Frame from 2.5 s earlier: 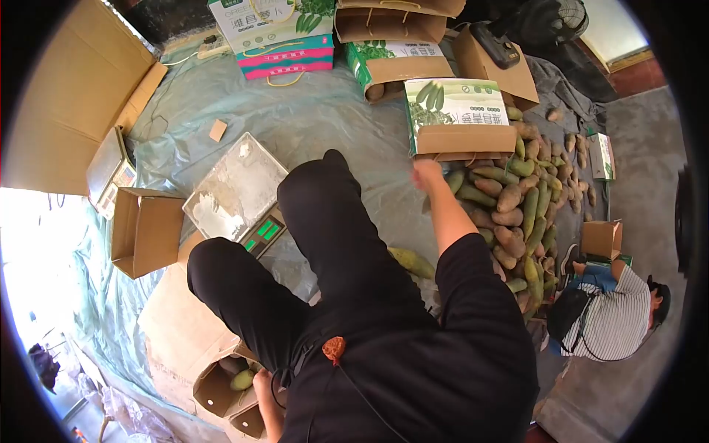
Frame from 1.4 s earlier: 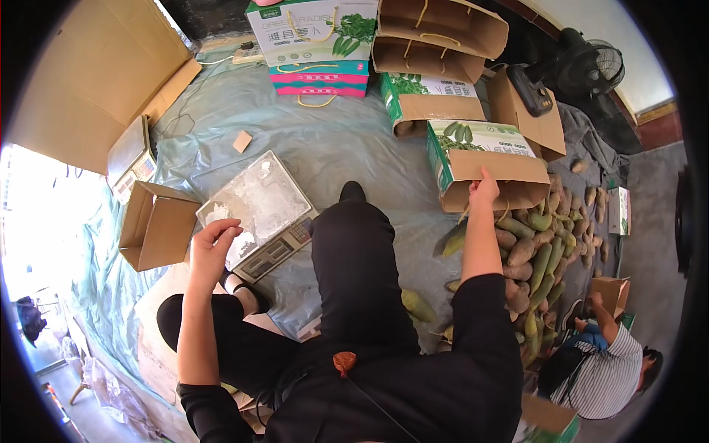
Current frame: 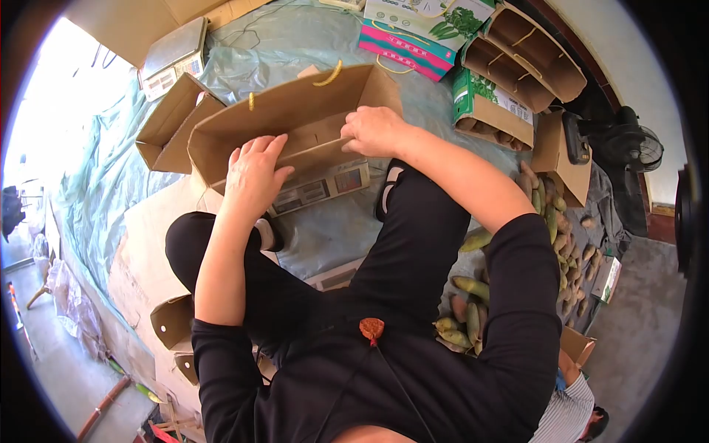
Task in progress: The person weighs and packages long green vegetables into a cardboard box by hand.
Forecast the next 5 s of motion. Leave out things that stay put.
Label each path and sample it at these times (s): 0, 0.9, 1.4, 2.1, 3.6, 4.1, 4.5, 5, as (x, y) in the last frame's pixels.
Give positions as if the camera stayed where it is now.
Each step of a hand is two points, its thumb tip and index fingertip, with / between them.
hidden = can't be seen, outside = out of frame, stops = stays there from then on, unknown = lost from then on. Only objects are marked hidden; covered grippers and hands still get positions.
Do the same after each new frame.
green-and-white cardboard box with yellow handles: (294, 127) (315, 136) (310, 129) (304, 130) (315, 139) (318, 133) (317, 131) (303, 128)
green radish: (428, 286) (428, 286) (417, 273) (443, 236) hidden hidden hidden (324, 152)
brown radish: hidden hidden hidden hidden hidden (402, 233) (402, 232) (441, 178)
left hand: (286, 165)/(283, 134) (273, 172)/(279, 145) (276, 170)/(271, 156) (277, 173)/(277, 162) (281, 174)/(281, 164) (281, 174)/(280, 164) (280, 174)/(280, 163) (277, 178)/(279, 169)
right hand: (347, 149)/(351, 140) (434, 236)/(435, 229) (421, 280)/(422, 270) (438, 240)/(451, 228) (441, 126)/(443, 106) (410, 239)/(422, 228) (392, 242)/(408, 232) (429, 185)/(450, 167)

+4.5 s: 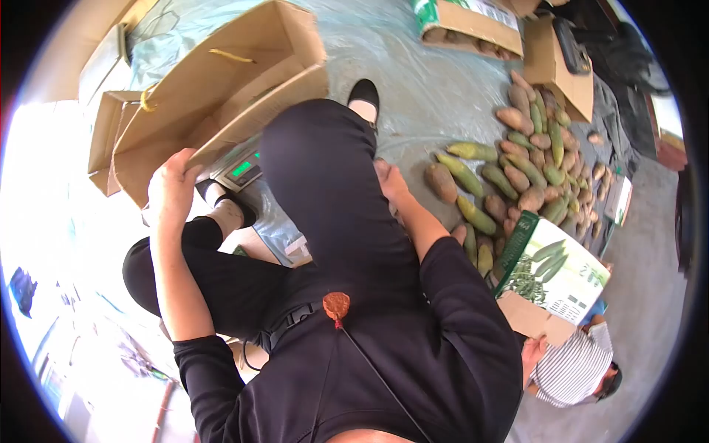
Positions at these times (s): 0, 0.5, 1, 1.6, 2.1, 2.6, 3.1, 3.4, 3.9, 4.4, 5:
green-and-white cardboard box with yellow handles: (219, 102) (204, 107) (195, 116) (201, 108) (217, 107) (208, 101) (191, 112) (186, 116) (181, 118) (185, 119) (213, 117)
brown radish: (380, 172) (407, 106) (246, 33) (257, 80) stops
brown radish: (441, 182) (441, 182) (441, 182) (441, 182) (441, 182) (430, 181) (422, 100) outside (164, 148) (182, 153) hidden
left hand: (195, 167)/(193, 154) (194, 172)/(194, 161) (194, 172)/(193, 161) (195, 166)/(191, 154) (192, 169)/(193, 156) (189, 169)/(190, 160) (177, 185)/(182, 168) (186, 182)/(183, 176) (188, 178)/(186, 175) (187, 175)/(187, 172) (177, 175)/(183, 166)
right hand: (370, 187)/(388, 170) (390, 118)/(415, 90) (220, 70)/(193, 13) (259, 35)/(252, 10) (440, 156)/(449, 143) (424, 190)/(433, 170) (409, 115)/(430, 88) (292, 15)/outside (188, 150)/(167, 131) (179, 150)/(167, 129) (387, 57)/(387, 42)

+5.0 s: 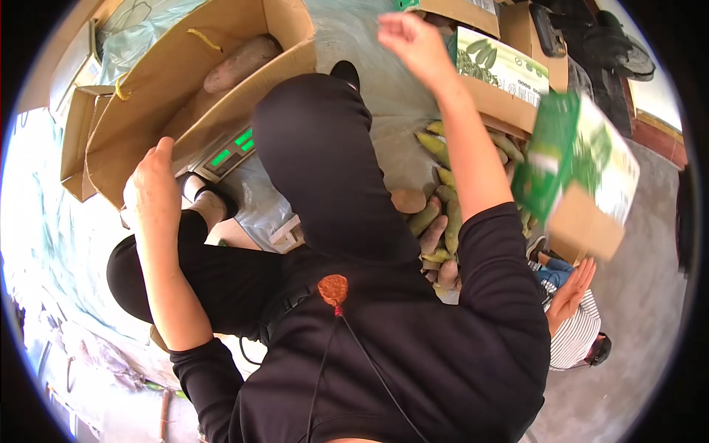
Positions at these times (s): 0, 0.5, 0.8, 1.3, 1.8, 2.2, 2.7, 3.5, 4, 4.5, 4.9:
green-and-white cardboard box with yellow handles: (199, 97) (207, 92) (198, 84) (180, 92) (168, 104) (170, 106) (176, 97) (199, 95) (206, 89) stops
long brown radish: (407, 200) (393, 196) (399, 196) (416, 195) (423, 104) outside (188, 95) stops
right hand: (380, 36)/(379, 21) (390, 199)/(388, 183) (380, 195)/(380, 190) (402, 181)/(403, 175) (430, 117)/(441, 94) outside (156, 95)/(155, 75) (397, 163)/(400, 158) (362, 191)/(364, 189) (380, 177)/(382, 167) (428, 196)/(433, 184)

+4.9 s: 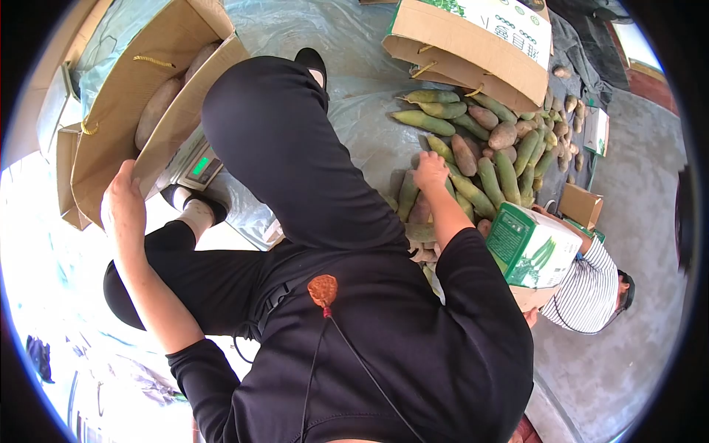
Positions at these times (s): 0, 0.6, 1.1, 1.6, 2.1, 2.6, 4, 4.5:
green-and-white cardboard box with yellow handles: (157, 109) (152, 106) (138, 116) (131, 123) (134, 130) (146, 125) (145, 115) (146, 116)
long green radish: (445, 188) (454, 196) (435, 169) (393, 24) (198, 77) stops
green-and-white cardboard box with yellow handles: (471, 47) (471, 47) (471, 47) (471, 47) (471, 47) (471, 47) outside outside
green-and-white cardboard box with yellow handles: (532, 255) (532, 255) (532, 255) (532, 255) outside (312, 8) (312, 8) (319, 3)
right hand: (415, 170)/(420, 156) (429, 189)/(435, 173) (424, 180)/(434, 170) (420, 41)/outside (234, 6)/outside (393, 133)/(394, 123) (528, 23)/(519, 21) (316, 82)/(329, 74)

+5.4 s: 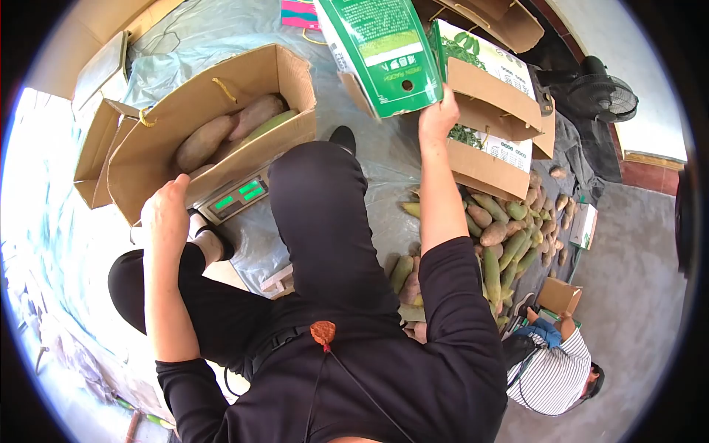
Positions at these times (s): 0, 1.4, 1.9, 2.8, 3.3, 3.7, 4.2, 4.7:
green-and-white cardboard box with yellow handles: (211, 131) (217, 135) (219, 141) (205, 150) (200, 154) (201, 158) (202, 163) (212, 159)
long reddish-brown radish: (412, 284) (412, 284) (412, 284) (406, 251) (352, 53) (251, 112) stops
long green radish: (400, 275) (400, 275) (400, 275) (400, 275) (400, 275) (400, 275) (400, 275) (413, 269)
green-and-white cardboard box with yellow handles: (382, 53) (497, 89) (480, 70) stops
left hand: (175, 198)/(181, 194) (177, 197)/(184, 188) (178, 195)/(185, 182) (175, 198)/(184, 185) (177, 199)/(180, 192) (187, 198)/(182, 183) (191, 194)/(183, 177) (189, 192)/(182, 176)
right hand: (434, 84)/(435, 80) (506, 80)/(502, 84) (411, 253)/(419, 240) (409, 245)/(413, 228) (385, 64)/(400, 33) (372, 116)/(375, 100) (386, 184)/(387, 176) (377, 233)/(380, 221)

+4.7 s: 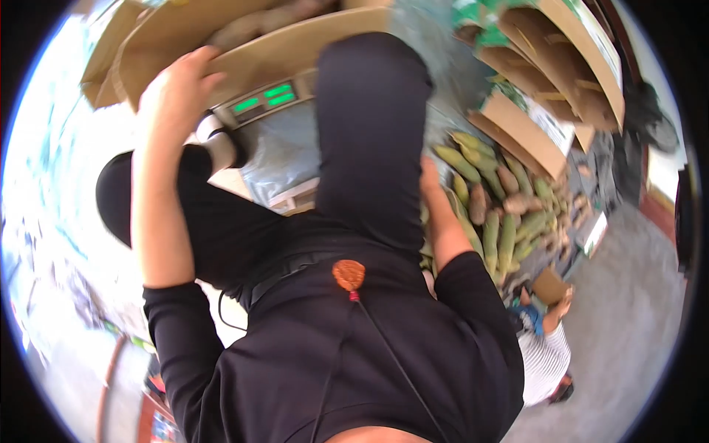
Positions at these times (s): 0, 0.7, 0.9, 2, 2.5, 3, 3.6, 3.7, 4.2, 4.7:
green-and-white cardboard box with yellow handles: (253, 39) (259, 32) (261, 32) (240, 22) (233, 22) (232, 32) (239, 26) (238, 26) (235, 28) (227, 30)
long green radish: (443, 213) (445, 212) (446, 214) (492, 93) (250, 46) stops
left hand: (215, 72)/(211, 54) (222, 71)/(220, 51) (224, 72)/(220, 52) (211, 78)/(208, 69) (204, 78)/(205, 72) (191, 59)/(186, 46) (127, 60)/(96, 65) (118, 65)/(95, 75) (135, 78)/(125, 100) (142, 90)/(135, 113)
right hand: (408, 166)/(413, 155) (425, 214)/(423, 202) (426, 207)/(426, 195) (514, 116)/(529, 99) outside outside outside outside outside/(386, 1) outside

